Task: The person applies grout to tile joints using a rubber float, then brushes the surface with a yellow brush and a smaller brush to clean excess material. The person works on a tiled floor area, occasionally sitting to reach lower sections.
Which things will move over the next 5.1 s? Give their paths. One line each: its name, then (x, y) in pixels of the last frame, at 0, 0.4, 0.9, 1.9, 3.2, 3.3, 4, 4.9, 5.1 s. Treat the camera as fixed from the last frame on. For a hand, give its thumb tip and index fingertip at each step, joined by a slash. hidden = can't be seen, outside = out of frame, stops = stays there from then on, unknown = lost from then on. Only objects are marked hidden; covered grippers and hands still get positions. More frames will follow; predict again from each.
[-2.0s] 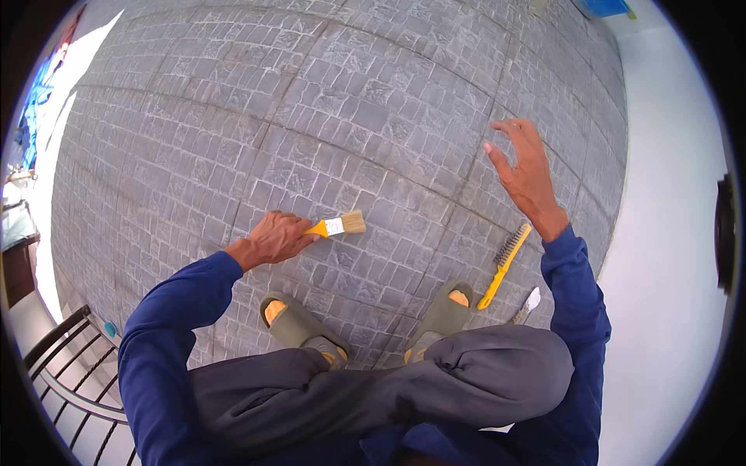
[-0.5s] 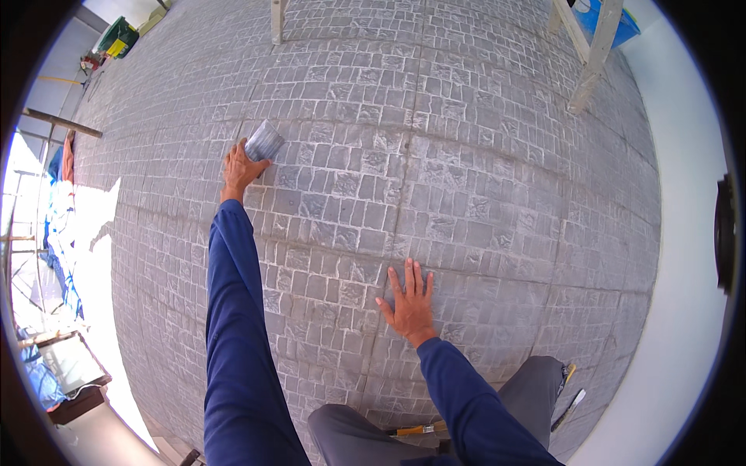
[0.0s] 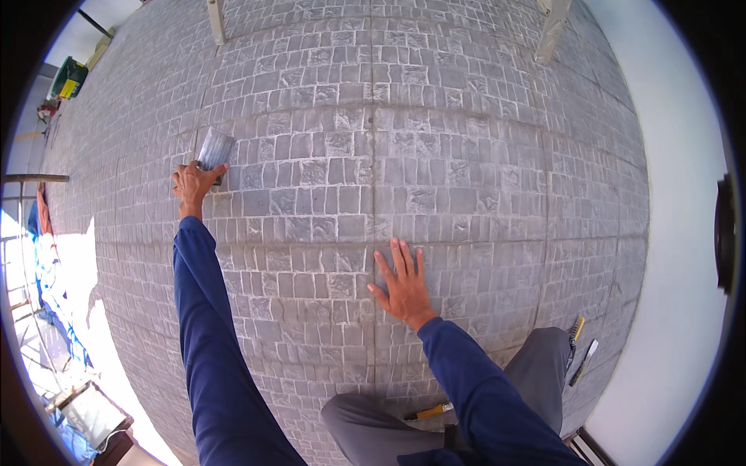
small paintbrush with yellow handle: (438, 409) (438, 409) (438, 409) (438, 409) (438, 409) (438, 409) (443, 394) (568, 373) (563, 378)
dark rectangular metal scraper plate: (216, 151) (188, 167) (270, 403) (507, 454) (585, 372) (585, 372) (585, 372) (583, 362) (605, 367)
long yellow wire brush: (576, 336) (576, 336) (576, 336) (576, 336) (576, 336) (576, 336) (564, 349) stops
left hand: (226, 169)/(197, 168) (179, 176)/(180, 188) (279, 443)/(292, 429) outside (451, 406)/(454, 397) (451, 405)/(454, 396) (436, 407)/(431, 406) (559, 385)/(554, 377) (565, 393)/(560, 381)
right hand: (371, 286)/(379, 252) (372, 286)/(380, 253) (373, 276)/(380, 245) (578, 458)/(576, 419) (556, 367)/(565, 358) (553, 367)/(562, 359) (549, 374)/(553, 370) (581, 369)/(584, 367) (611, 373)/(604, 375)

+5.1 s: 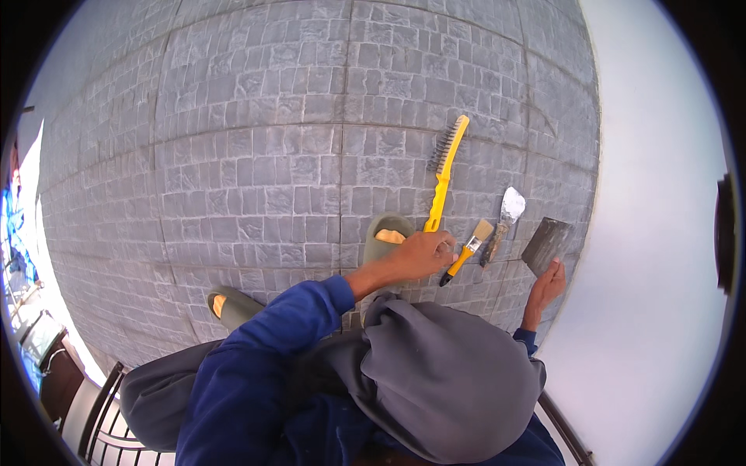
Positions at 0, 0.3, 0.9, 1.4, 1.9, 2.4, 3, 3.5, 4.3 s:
dark rectangular metal scraper plate: (545, 246) (450, 178) (296, 188) (317, 153) (323, 157) (324, 153) (328, 171) (316, 189) (312, 176)
left hand: (457, 258)/(451, 240) (439, 166)/(423, 157) (290, 171)/(274, 167) (312, 131)/(298, 125) (317, 134)/(304, 128) (317, 131)/(302, 125) (321, 155)/(311, 144) (310, 175)/(295, 170) (317, 161)/(300, 155)
right hand: (557, 257)/(547, 263) (479, 199)/(460, 204) (504, 316)/(506, 313) (482, 327)/(487, 336) stops

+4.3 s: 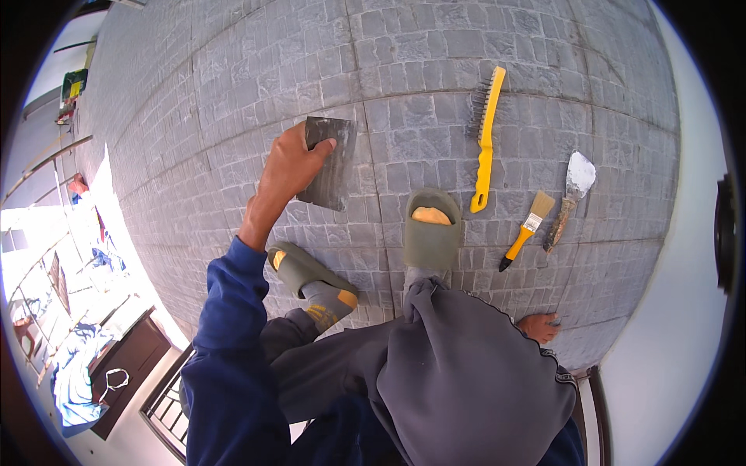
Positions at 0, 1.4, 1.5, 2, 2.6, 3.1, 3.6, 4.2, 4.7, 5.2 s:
dark rectangular metal scraper plate: (328, 162) (376, 190) (390, 179) (613, 187) hidden hidden hidden (448, 76) (436, 102) (419, 156)
long yellow wire brush: (486, 137) (486, 137) (486, 137) (486, 137) (488, 129) (380, 155) (196, 186) (249, 154) (330, 161) (165, 156)
left hand: (336, 145)/(323, 142) (357, 178)/(370, 193) (380, 175)/(393, 191) (441, 214)/(447, 187) (491, 192)/(490, 175) (355, 191)/(370, 158) (210, 214)/(192, 201) (263, 193)/(250, 168) (314, 200)/(313, 169) (166, 185)/(160, 171)
right hand: (556, 315)/(559, 328) (379, 249)/(409, 177) (382, 250)/(404, 176) (638, 229)/(624, 204) unknown

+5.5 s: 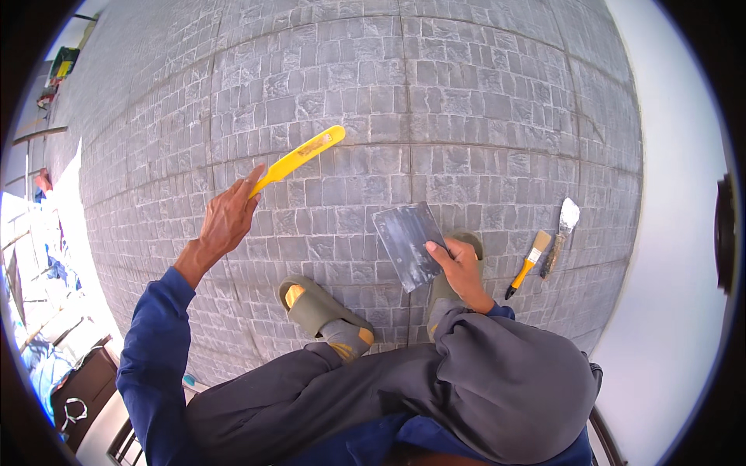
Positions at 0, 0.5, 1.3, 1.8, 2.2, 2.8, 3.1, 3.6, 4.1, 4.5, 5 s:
long yellow wire brush: (280, 169) (323, 173) (240, 171) (353, 154) (265, 163) (190, 186) (263, 170) (209, 180) (277, 169) (321, 158) (211, 177)
left hand: (254, 195)/(256, 164) (292, 192)/(301, 168) (224, 183)/(226, 167) (319, 168)/(320, 153) (248, 175)/(249, 162) (181, 198)/(181, 186) (240, 187)/(240, 172) (197, 193)/(198, 180) (260, 187)/(257, 172) (299, 174)/(298, 156) (203, 189)/(200, 178)
right hand: (430, 244)/(441, 260) (434, 250)/(448, 264) (431, 248)/(445, 261) (428, 245)/(438, 257) (426, 245)/(436, 258) (431, 245)/(436, 251) (430, 245)/(438, 252) (428, 245)/(439, 255) (429, 245)/(442, 257) (423, 247)/(444, 260) (421, 249)/(423, 256)

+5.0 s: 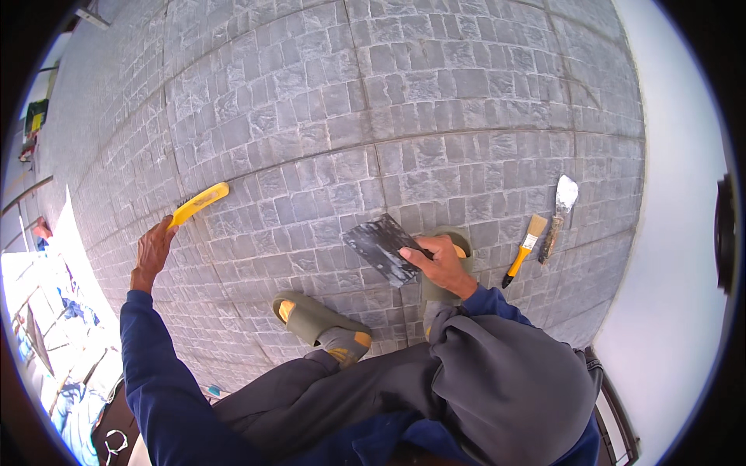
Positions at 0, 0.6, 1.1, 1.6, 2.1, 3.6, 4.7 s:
dark rectangular metal scraper plate: (384, 249) (385, 248) (388, 247) (387, 249) (386, 248) (378, 251) (377, 209)
long yellow wire brush: (188, 210) (302, 182) (374, 158) (273, 180) (202, 203) (201, 214) (335, 144)
left hand: (182, 223)/(178, 212) (279, 205)/(275, 192) (333, 182)/(332, 165) (254, 200)/(249, 190) (195, 216)/(188, 215) (197, 229)/(226, 222) (355, 190)/(337, 191)
right hand: (402, 253)/(407, 258) (397, 253)/(409, 258) (401, 253)/(411, 256) (404, 251)/(411, 256) (404, 249)/(415, 254) (401, 240)/(427, 250) (399, 213)/(386, 221)

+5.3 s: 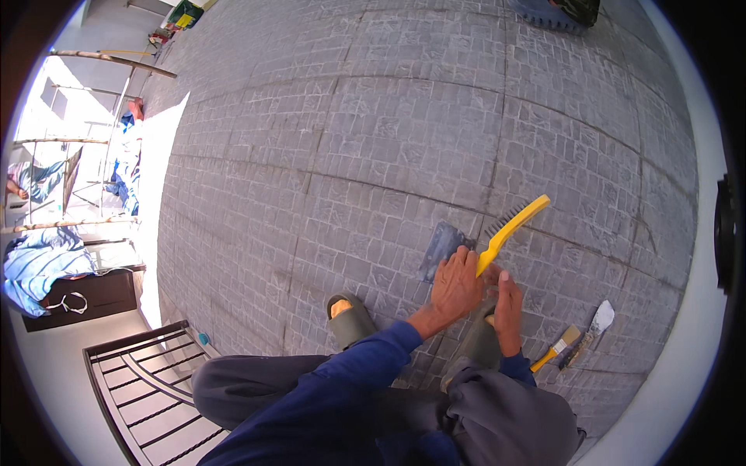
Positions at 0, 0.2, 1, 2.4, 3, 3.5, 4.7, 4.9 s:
dark rectangular metal scraper plate: (445, 249) (445, 249) (445, 249) (261, 297) (290, 316) (290, 318) (291, 324) (301, 307)
long yellow wire brush: (499, 240) (534, 267) (520, 251) (474, 248) (472, 207) (330, 177) (447, 183) (500, 218)
left hand: (481, 278)/(474, 263) (502, 316)/(509, 285) (451, 264)/(440, 223) (247, 296)/(256, 298) (267, 317)/(275, 324) (267, 320)/(276, 326) (272, 323)/(284, 336) (281, 305)/(294, 314)
right hand: (497, 274)/(486, 269) (520, 272)/(503, 269) (505, 271)/(502, 277) (484, 274)/(501, 264) (486, 221)/(496, 210) (342, 184)/(356, 181) (458, 194)/(479, 199) (509, 240)/(523, 242)

